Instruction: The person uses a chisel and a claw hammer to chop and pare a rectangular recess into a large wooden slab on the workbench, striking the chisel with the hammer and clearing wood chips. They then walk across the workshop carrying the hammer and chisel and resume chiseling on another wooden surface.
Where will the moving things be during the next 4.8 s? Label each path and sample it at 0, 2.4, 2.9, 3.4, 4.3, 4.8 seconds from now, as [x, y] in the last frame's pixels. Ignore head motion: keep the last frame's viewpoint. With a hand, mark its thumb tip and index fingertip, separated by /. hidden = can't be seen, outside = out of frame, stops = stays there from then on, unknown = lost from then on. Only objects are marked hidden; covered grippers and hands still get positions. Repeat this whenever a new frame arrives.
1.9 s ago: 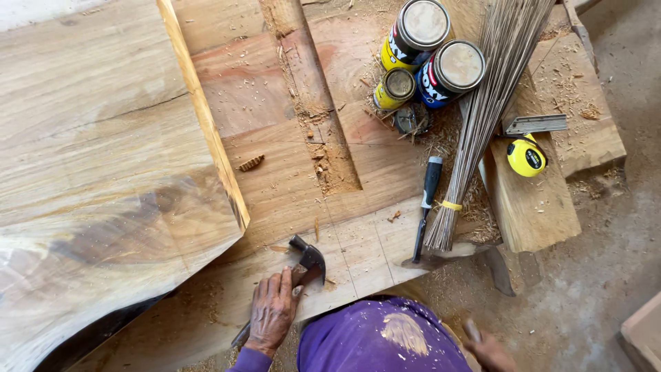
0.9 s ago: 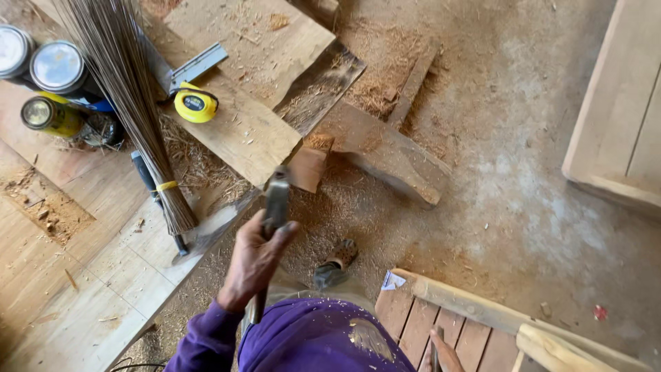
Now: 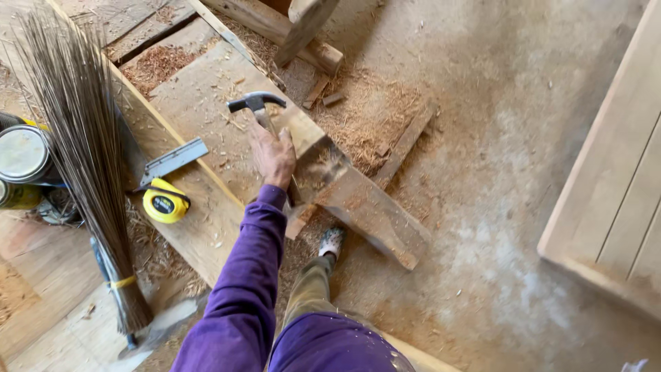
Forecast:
claw hammer: [266, 126] [233, 97] [233, 112] [195, 65] outside outside
left hand: [290, 121]/[251, 97] [248, 76]/[200, 77] [243, 100]/[207, 104] [199, 67]/[182, 67] outside outside

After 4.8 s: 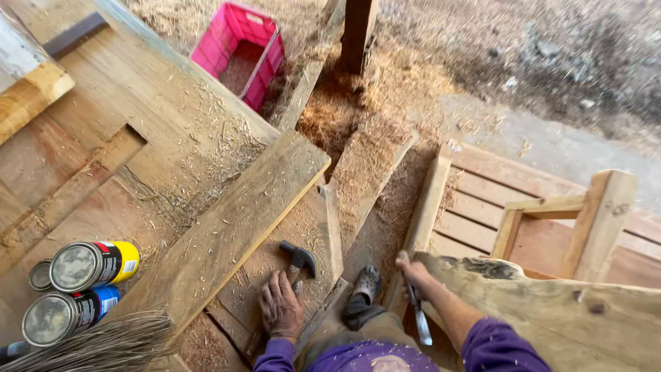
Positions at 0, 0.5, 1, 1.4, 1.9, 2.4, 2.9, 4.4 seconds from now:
claw hammer: [290, 276] [291, 273] [276, 275] [278, 275] [308, 278] [217, 231] [217, 223] [196, 225]
wooden-handled chisel: [415, 298] [421, 242] [410, 222] [401, 180] [293, 136] [301, 143] [290, 142] [259, 152]
left hand: [303, 273]/[279, 253] [305, 265]/[277, 247] [290, 267]/[268, 251] [279, 271]/[267, 256] [301, 252]/[291, 267] [199, 200]/[208, 216] [206, 196]/[211, 213] [192, 208]/[190, 229]
right hand: [389, 252]/[396, 270] [385, 207]/[398, 220] [382, 216]/[399, 226] [362, 179]/[378, 181] [270, 165]/[251, 143] [281, 178]/[264, 156] [280, 177]/[278, 159] [271, 188]/[266, 170]

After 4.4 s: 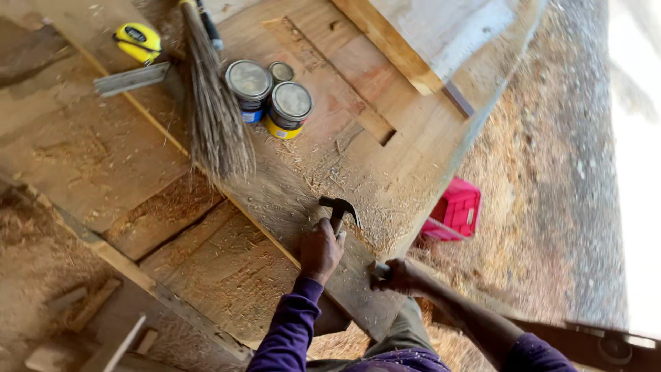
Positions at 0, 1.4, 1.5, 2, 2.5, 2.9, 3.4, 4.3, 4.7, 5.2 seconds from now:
claw hammer: [335, 224] [321, 225] [320, 226] [317, 225] [312, 230] [314, 226] [346, 222] [377, 208] [381, 187] [396, 155]
wooden-handled chisel: [398, 277] [444, 190] [444, 187] [445, 198] [443, 158] [418, 113] [405, 122] [410, 111] [403, 126] [403, 121]
left hand: [351, 222]/[331, 218] [335, 210]/[312, 211] [333, 210]/[309, 209] [333, 211]/[307, 212] [328, 218]/[304, 220] [326, 217]/[312, 220] [355, 223]/[344, 216] [388, 209]/[378, 210] [399, 198]/[391, 206] [413, 169]/[400, 172]
right hand: [363, 290]/[376, 279] [438, 180]/[422, 187] [439, 175]/[422, 181] [436, 190]/[423, 191] [435, 161]/[425, 157] [409, 127]/[403, 116] [393, 133]/[392, 124] [395, 123]/[402, 122] [392, 133]/[395, 129] [391, 132]/[393, 127]

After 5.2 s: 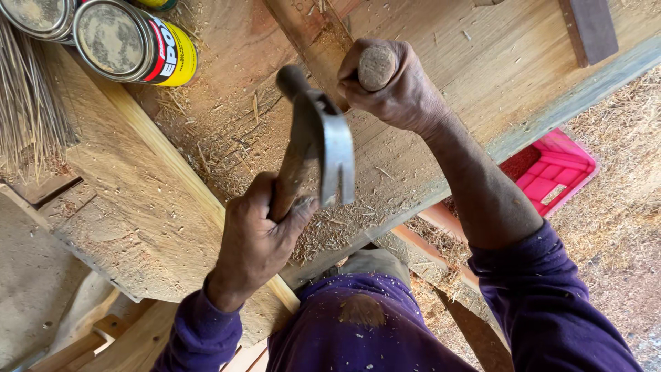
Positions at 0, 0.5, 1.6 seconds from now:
claw hammer: [295, 165] [332, 134] [366, 129]
wooden-handled chisel: [374, 70] [345, 92] [378, 81]
left hand: [315, 201]/[289, 201] [328, 164]/[300, 153] [322, 153]/[313, 138]
right hand: [341, 94]/[349, 83] [334, 99]/[334, 79] [341, 94]/[350, 86]

